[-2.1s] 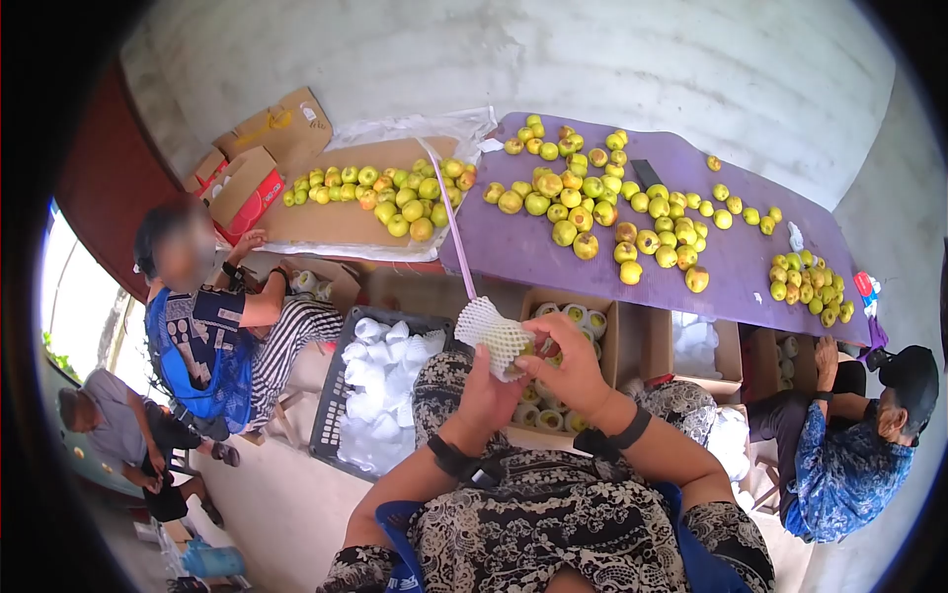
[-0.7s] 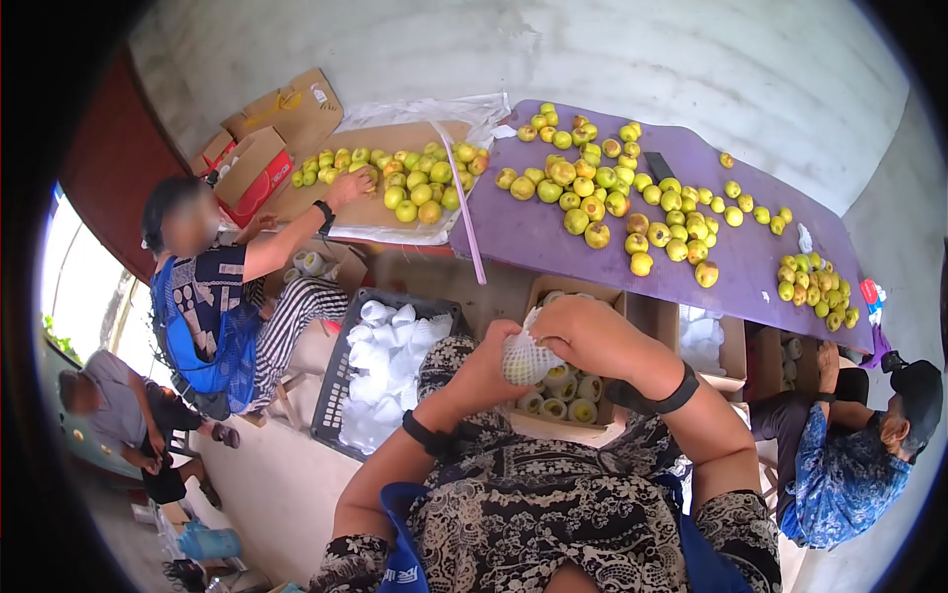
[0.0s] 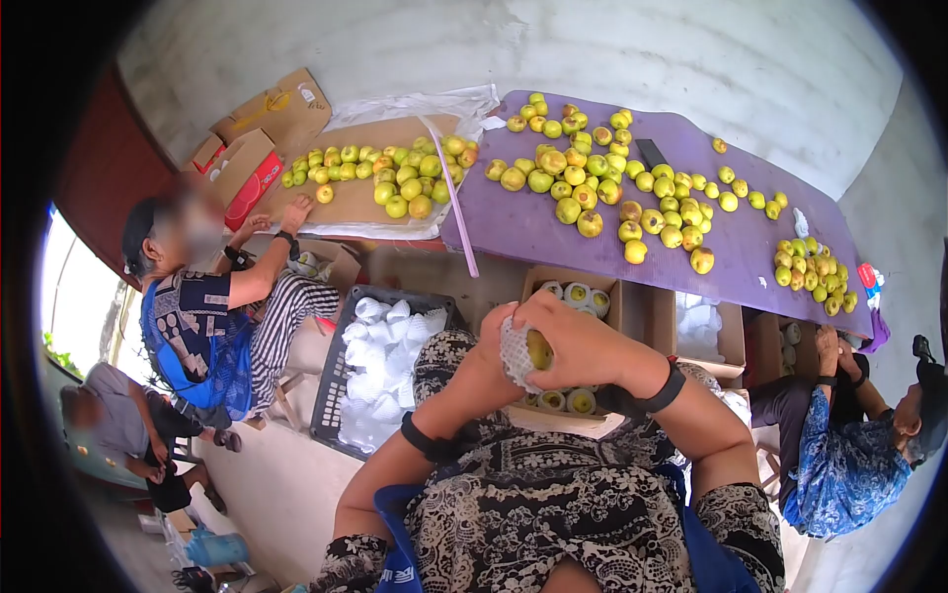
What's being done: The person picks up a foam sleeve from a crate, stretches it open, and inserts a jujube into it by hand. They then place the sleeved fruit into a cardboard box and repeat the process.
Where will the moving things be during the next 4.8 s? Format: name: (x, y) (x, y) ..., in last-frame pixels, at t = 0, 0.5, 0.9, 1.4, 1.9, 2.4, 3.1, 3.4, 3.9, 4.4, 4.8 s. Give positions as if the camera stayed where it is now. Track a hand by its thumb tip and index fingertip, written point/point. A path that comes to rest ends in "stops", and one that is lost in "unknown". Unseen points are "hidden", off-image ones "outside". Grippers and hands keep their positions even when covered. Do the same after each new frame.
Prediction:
jujube in white foam sleeve: (527, 350) (535, 328) (574, 326) (580, 363) hidden hidden hidden hidden hidden hidden hidden
white foam net sleeve: hidden hidden hidden hidden hidden hidden (379, 423) (372, 396) (481, 344) (532, 365) (513, 363)
left hand: (541, 379)/(515, 306) (548, 360)/(517, 294) (479, 353)/(478, 312) (473, 340)/(479, 322) (478, 337)/(480, 320) (446, 331)/(449, 319) (382, 450)/(383, 445) (363, 401)/(355, 392) (463, 350)/(467, 313) (497, 369)/(508, 347) (470, 339)/(489, 326)
right hand: (535, 375)/(520, 330) (546, 362)/(532, 307) (572, 333)/(580, 312) (570, 372)/(584, 353) (568, 374)/(581, 351) (578, 360)/(579, 358) (576, 366)/(573, 369) (576, 351)/(572, 353) (511, 352)/(497, 325) (552, 329)/(534, 323) (554, 345)/(537, 315)

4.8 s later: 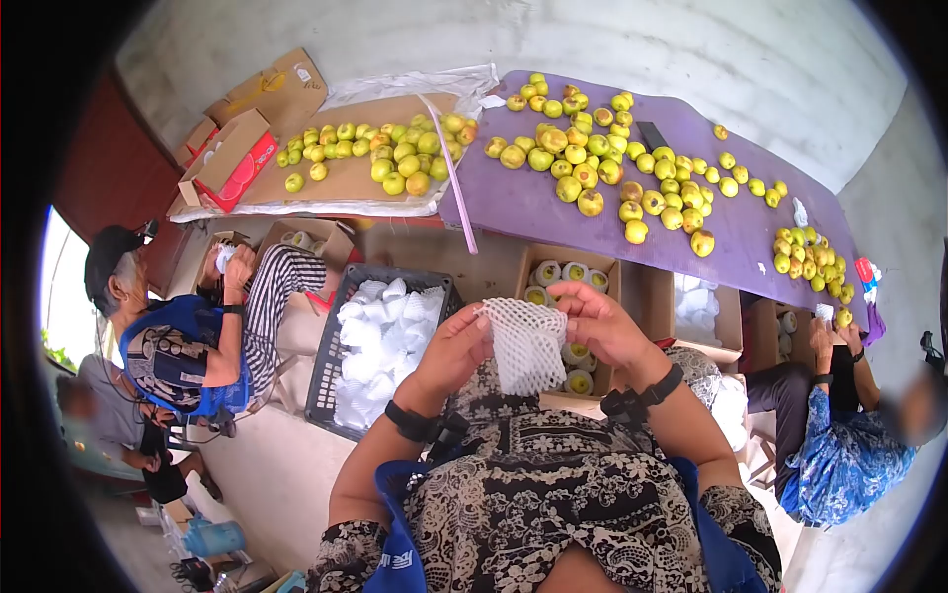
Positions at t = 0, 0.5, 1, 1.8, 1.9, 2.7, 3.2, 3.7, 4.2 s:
white foam net sleeve: (526, 344) (526, 336) (536, 313) (559, 333) (560, 333) (604, 294) (566, 279) (560, 308) (538, 312)
left hand: (482, 320)/(502, 307) (524, 346)/(533, 310) (545, 311)/(531, 264) (567, 363)/(571, 365) (565, 364)/(572, 360) (567, 336)/(573, 304) (549, 313)/(552, 287) (550, 319)/(553, 286) (519, 301)/(518, 298)
right hand: (567, 326)/(550, 296) (552, 322)/(541, 304) (544, 316)/(543, 305) (555, 327)/(540, 340) (562, 319)/(545, 334) (629, 251)/(610, 257) (605, 282)/(619, 261) (575, 310)/(581, 301) (657, 236)/(664, 226)

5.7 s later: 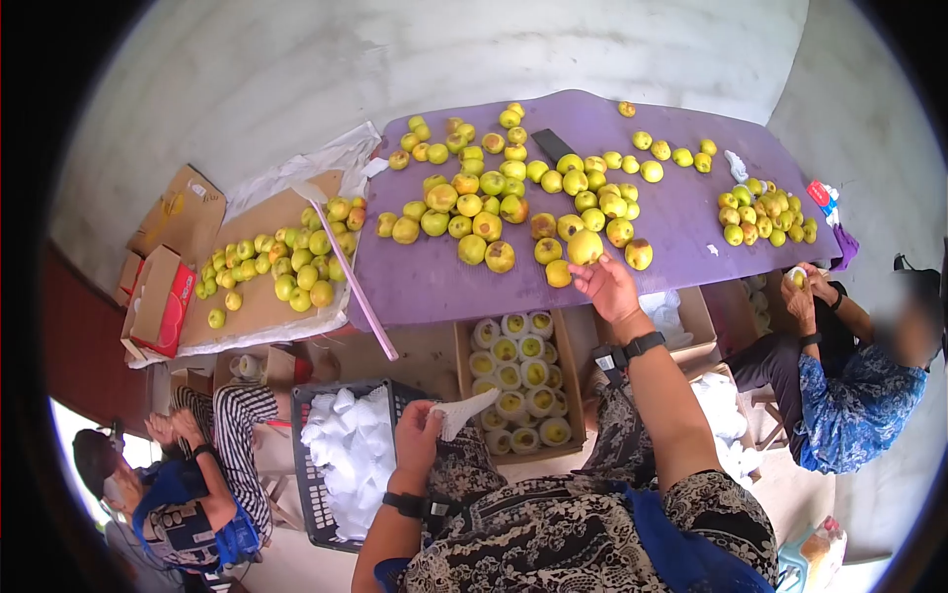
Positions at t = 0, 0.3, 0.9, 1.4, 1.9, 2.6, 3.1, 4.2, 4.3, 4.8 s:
white foam net sleeve: (464, 411) (461, 407) (469, 443) (469, 458) (466, 436) (457, 421) (458, 415) (459, 426) (457, 425) (457, 417)
yellow-green jujube: (585, 248) (551, 315) (464, 429) (486, 432) (489, 445) (492, 428) (491, 418) stops
left hand: (437, 412)/(435, 408) (442, 407)/(440, 407) (461, 422)/(459, 420) (451, 430)/(452, 427) (459, 429)/(459, 425) (482, 466)/(464, 447) (466, 467)/(453, 461) (456, 453)/(449, 446) (452, 457)/(445, 451) (485, 462)/(456, 440)
right hand: (603, 258)/(587, 241) (574, 332)/(547, 290) (474, 468)/(461, 416) (491, 460)/(480, 424) (499, 476)/(476, 441) (506, 459)/(485, 409) (506, 452)/(495, 403) (519, 448)/(484, 396) (520, 447)/(486, 395) (508, 450)/(496, 402)

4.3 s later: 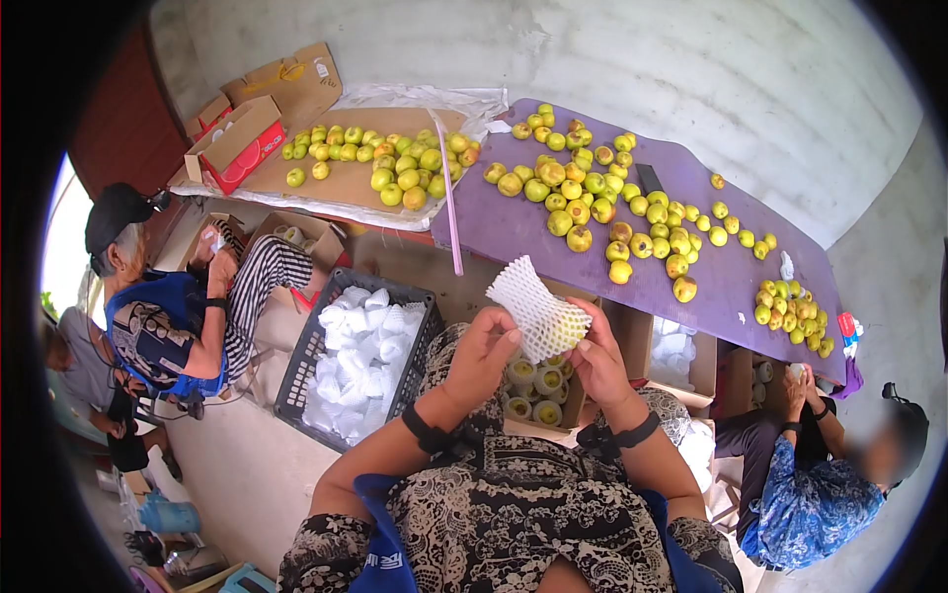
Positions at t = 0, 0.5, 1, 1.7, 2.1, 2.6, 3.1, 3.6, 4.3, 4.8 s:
white foam net sleeve: (536, 311) (539, 305) (546, 299) (531, 303) (523, 307) (529, 323) (539, 340) (524, 337) (517, 351) (520, 351)
yellow-green jujube: (561, 326) (555, 326) (554, 320) (543, 318) (527, 324) (532, 344) (524, 351) (511, 341) (525, 352) (532, 352)
left hand: (517, 337)/(513, 331) (543, 351)/(526, 326) (537, 351)/(524, 333) (518, 308)/(548, 297) (488, 304)/(535, 302) (519, 331)/(542, 308) (533, 384)/(518, 322) (524, 377)/(521, 310) (524, 384)/(531, 327) (534, 387)/(524, 302)
right hand: (581, 346)/(568, 299) (564, 351)/(573, 307) (558, 341)/(581, 313) (547, 340)/(566, 308) (551, 338)/(556, 323) (538, 362)/(544, 332) (584, 326)/(574, 317) (563, 344)/(560, 326) (539, 381)/(533, 326) (537, 380)/(527, 330)

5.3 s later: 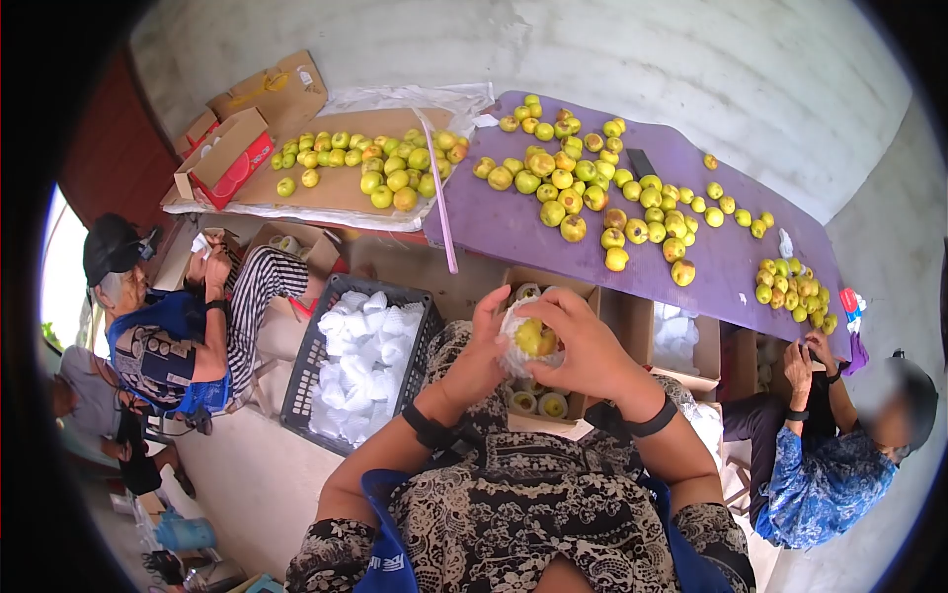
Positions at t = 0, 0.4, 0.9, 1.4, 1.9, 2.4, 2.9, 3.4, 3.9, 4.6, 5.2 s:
white foam net sleeve: (521, 338) (522, 331) (532, 302) (546, 330) (498, 369) (499, 366) hidden hidden hidden hidden hidden
yellow-green jujube: (530, 337) (529, 329) (540, 300) (552, 328) (499, 370) (500, 367) hidden hidden hidden hidden hidden
white foam net sleeve: hidden hidden hidden hidden hidden hidden hidden (361, 414) (358, 400) (472, 352) (476, 344)
left hand: (515, 338)/(515, 290) (516, 352)/(521, 299) (537, 334)/(531, 270) (488, 338)/(485, 300) (464, 345)/(471, 328) (468, 338)/(472, 323) (470, 329)/(473, 320) (369, 425)/(359, 413) (371, 403)/(366, 400) (448, 354)/(449, 333) (447, 326)/(454, 325)
right hand: (537, 366)/(526, 314) (538, 364)/(536, 300) (558, 336)/(550, 269) (550, 344)/(547, 311) (502, 378)/(493, 360) (499, 368)/(498, 361) (530, 347)/(527, 344) (598, 327)/(589, 329) (584, 333)/(575, 335) (493, 352)/(492, 339) (511, 352)/(509, 306)

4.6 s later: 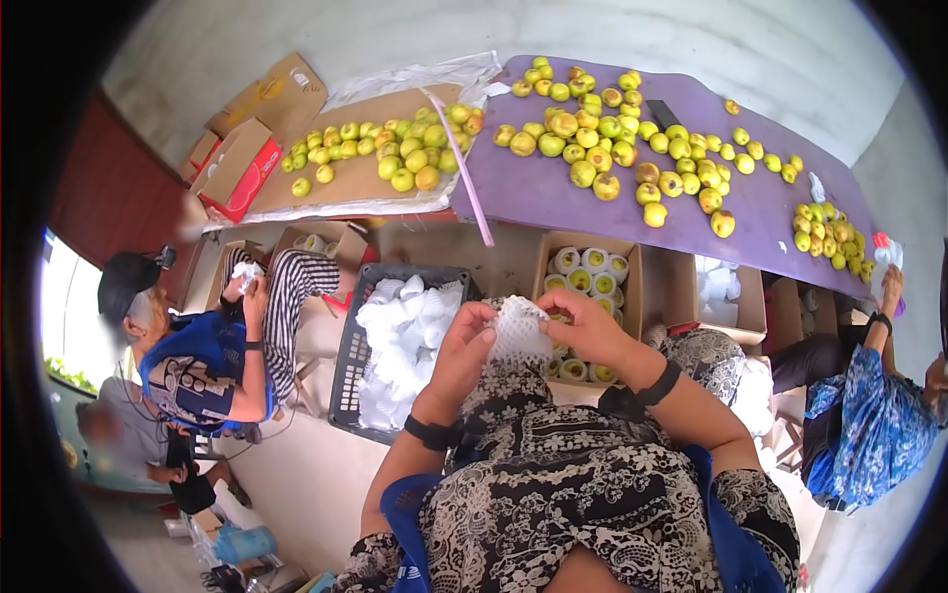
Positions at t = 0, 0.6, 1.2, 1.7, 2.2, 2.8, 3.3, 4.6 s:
white foam net sleeve: (518, 331) (523, 321) (539, 304) (542, 302) (542, 312) (521, 295) (524, 291) (577, 308)
left hand: (493, 336)/(492, 313) (489, 305)/(496, 304) (499, 309)/(494, 285) (527, 325)/(521, 282) (550, 328)/(554, 305) (527, 302)/(536, 290) (532, 295)/(544, 286) (583, 341)/(575, 316)
right hand: (541, 327)/(538, 314) (561, 326)/(553, 276) (572, 298)/(547, 295) (566, 299)/(546, 294) (559, 303)/(542, 288) (564, 333)/(573, 318) (568, 334)/(570, 324) (576, 274)/(567, 298)

